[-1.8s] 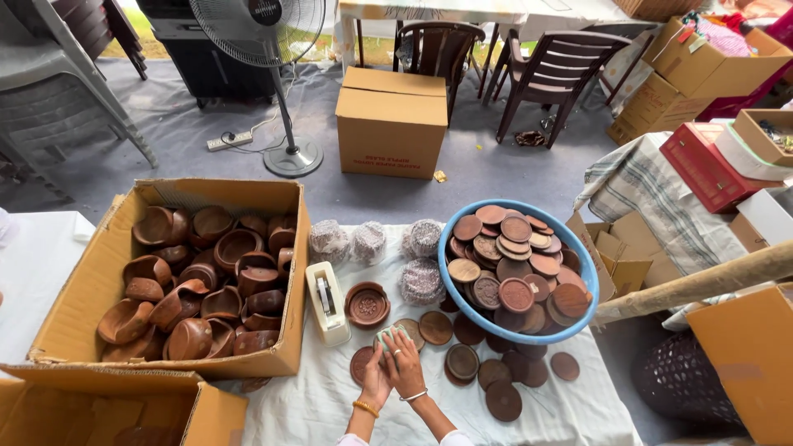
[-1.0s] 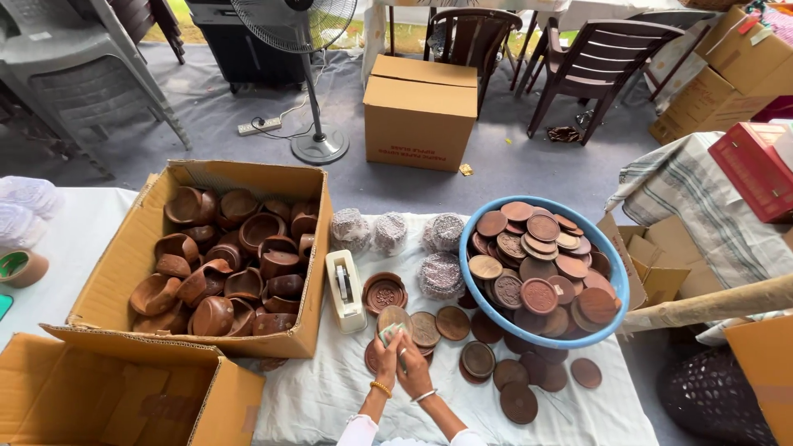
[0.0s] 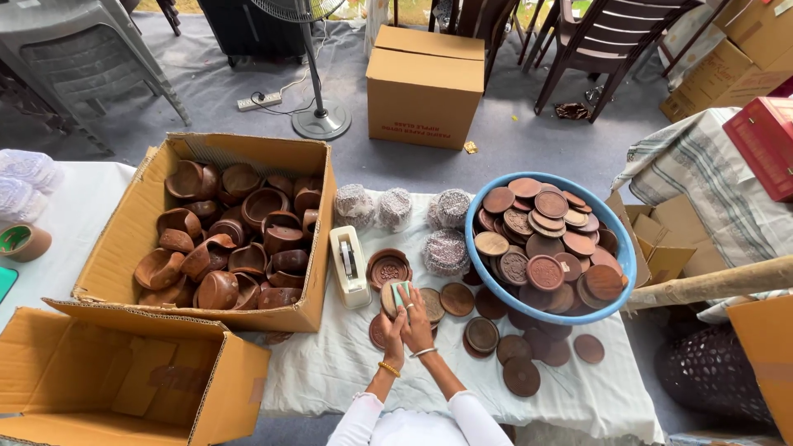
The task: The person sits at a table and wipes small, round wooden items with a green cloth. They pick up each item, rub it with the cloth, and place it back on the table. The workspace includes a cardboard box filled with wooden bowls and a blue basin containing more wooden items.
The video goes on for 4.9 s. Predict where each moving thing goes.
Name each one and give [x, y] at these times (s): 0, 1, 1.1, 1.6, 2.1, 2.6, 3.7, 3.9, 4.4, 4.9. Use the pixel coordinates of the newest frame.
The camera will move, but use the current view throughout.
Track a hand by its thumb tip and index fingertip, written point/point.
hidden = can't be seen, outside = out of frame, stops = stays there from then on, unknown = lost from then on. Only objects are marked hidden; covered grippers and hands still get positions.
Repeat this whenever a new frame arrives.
green cloth: [400, 295] [390, 302] [393, 300] [404, 303] [419, 309] [418, 309] [424, 311] [422, 310] [419, 309] [425, 293]
light brown wooden coaster: [393, 297] [403, 296] [404, 298] [399, 314] [402, 309] [406, 313] [409, 310] [415, 316] [405, 313] [409, 298]
left hand: [402, 309]/[393, 294] [408, 310]/[402, 304] [410, 309]/[403, 308] [418, 309]/[403, 311] [381, 305]/[395, 320] [393, 299]/[399, 318] [387, 294]/[396, 313] [411, 298]/[415, 309] [391, 297]/[398, 314] [398, 294]/[402, 289]
right hand: [398, 309]/[398, 286] [387, 324]/[380, 300] [386, 322]/[380, 298] [392, 316]/[400, 291] [414, 306]/[423, 291] [414, 300]/[416, 295] [420, 305]/[425, 295] [419, 306]/[426, 301] [419, 306]/[423, 297] [422, 288]/[433, 272]

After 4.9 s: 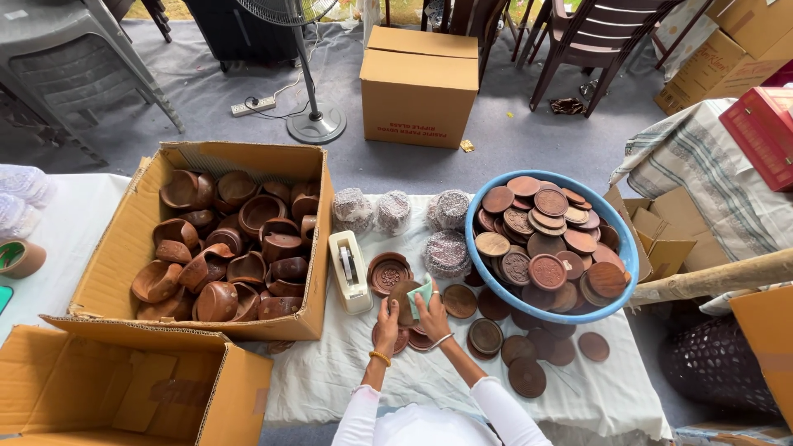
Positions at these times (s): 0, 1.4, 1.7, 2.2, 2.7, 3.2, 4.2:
green cloth: [420, 296] [415, 316] [408, 312] [400, 305] [398, 319] [411, 316] [413, 316]
light brown wooden coaster: [405, 301] [408, 321] [395, 310] [398, 313] [386, 313] [404, 332] [410, 334]
left hand: [394, 298]/[397, 293] [404, 307]/[416, 317] [379, 302]/[391, 303] [393, 304]/[397, 314] [365, 308]/[376, 308] [393, 307]/[395, 311] [403, 309]/[404, 325]
right hand: [417, 292]/[428, 275] [408, 309]/[419, 312] [406, 305]/[412, 297] [396, 297]/[396, 291] [395, 315]/[404, 300] [404, 307]/[404, 301] [404, 309]/[405, 309]

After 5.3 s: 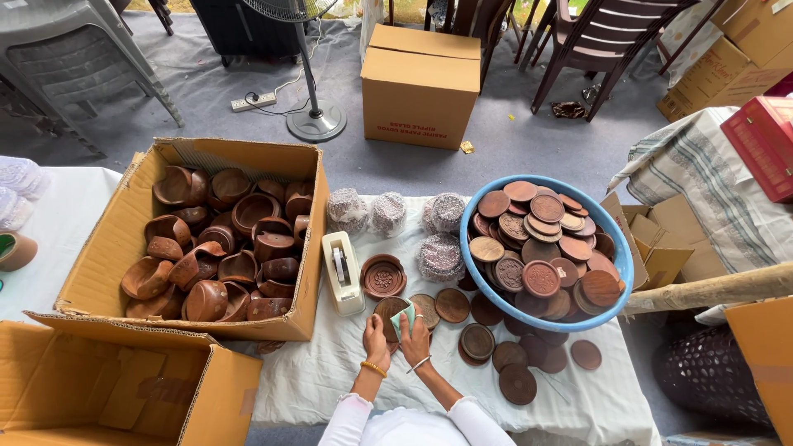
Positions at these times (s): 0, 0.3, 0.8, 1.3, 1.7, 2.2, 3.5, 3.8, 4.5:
green cloth: [403, 318] [382, 321] [383, 324] [384, 316] [377, 327] [390, 313] [387, 304] [380, 313] [387, 296]
left hand: [375, 312]/[383, 308] [375, 307]/[387, 294] [372, 302]/[400, 293] [364, 301]/[402, 293] [365, 298]/[390, 284] [362, 295]/[386, 281] [368, 295]/[394, 284] stops
right hand: [404, 312]/[410, 301] [383, 324]/[382, 301] [390, 317]/[386, 299] [387, 310]/[383, 288] [376, 332]/[372, 306] [400, 321]/[387, 304] [388, 314]/[382, 297] [382, 320]/[374, 302] [383, 311]/[377, 292]

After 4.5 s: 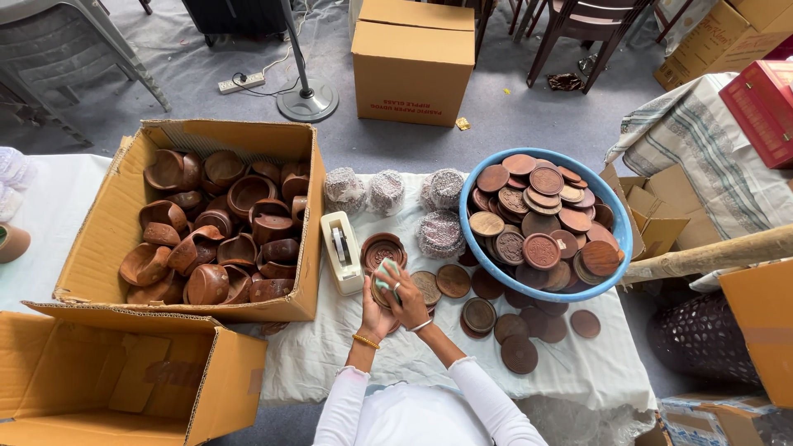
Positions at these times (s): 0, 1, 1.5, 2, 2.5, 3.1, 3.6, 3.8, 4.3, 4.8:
green cloth: [387, 274] [398, 308] [415, 255] [409, 243] [419, 269] [407, 287] [381, 297] [391, 282] stops
light brown wooden coaster: [385, 286] [380, 289] [393, 259] [379, 253] stops
grey-brown wooden coaster: [424, 287] [424, 287] [424, 287] [424, 287] [424, 287] [408, 289] [381, 298] [381, 291] stops
left hand: [365, 276]/[390, 265] [363, 276]/[373, 278] [368, 305]/[373, 303] [357, 309]/[359, 305] [378, 310]/[366, 298] [381, 294]/[378, 283] [362, 282]/[396, 269] [359, 284]/[392, 270] [360, 281]/[389, 266] [363, 285]/[389, 275]
right hand: [383, 289]/[377, 270] [394, 299]/[392, 302] [408, 252]/[418, 258] [399, 251]/[417, 247] [419, 275]/[419, 257] [400, 307]/[408, 267] [383, 302]/[384, 275] [396, 287]/[393, 263] [390, 288]/[392, 263] [389, 293]/[390, 272]

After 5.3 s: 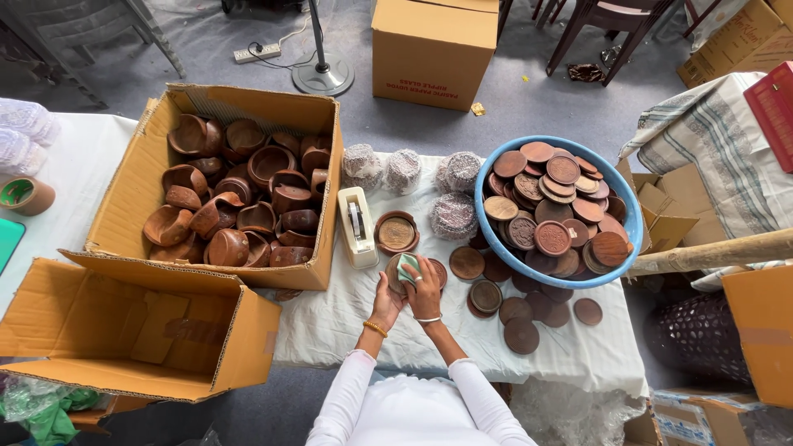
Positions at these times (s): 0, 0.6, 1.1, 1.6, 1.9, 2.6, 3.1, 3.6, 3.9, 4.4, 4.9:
green cloth: [408, 268] [403, 272] [401, 271] [407, 264] [400, 265] [399, 266] [394, 270] [403, 267] [402, 265] [391, 268] [412, 261]
left hand: [381, 270]/[400, 265] [379, 273]/[399, 266] [389, 275]/[400, 265] [370, 273]/[397, 263] [377, 275]/[398, 266] [404, 286]/[400, 269] [407, 290]/[403, 270] [404, 285]/[399, 268] [403, 289]/[399, 272] [398, 286]/[391, 266] [396, 281]/[395, 270]

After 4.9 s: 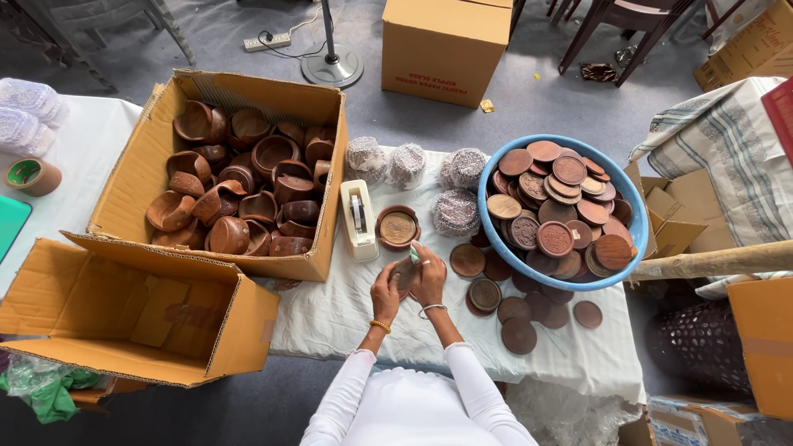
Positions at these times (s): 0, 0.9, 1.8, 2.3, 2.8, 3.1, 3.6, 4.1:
green cloth: [415, 255] [395, 262] [405, 259] [406, 255] [415, 257] [422, 244] [413, 233] [407, 240]
grey-brown wooden coaster: [404, 274] [396, 273] [401, 272] [402, 268] [402, 275] [404, 251] [402, 243] [400, 247]
left hand: [398, 274]/[398, 264] [397, 275]/[397, 268] [399, 274]/[397, 272] [396, 274]/[400, 263] [403, 272]/[402, 262] [408, 259]/[404, 248] [405, 250]/[405, 233] [398, 255]/[400, 238]
right hand: [412, 266]/[410, 245] [390, 272]/[389, 252] [399, 268]/[401, 251] [394, 266]/[401, 245] [408, 259]/[414, 244] [417, 246]/[422, 235] [408, 235]/[407, 223] [402, 246]/[399, 232]

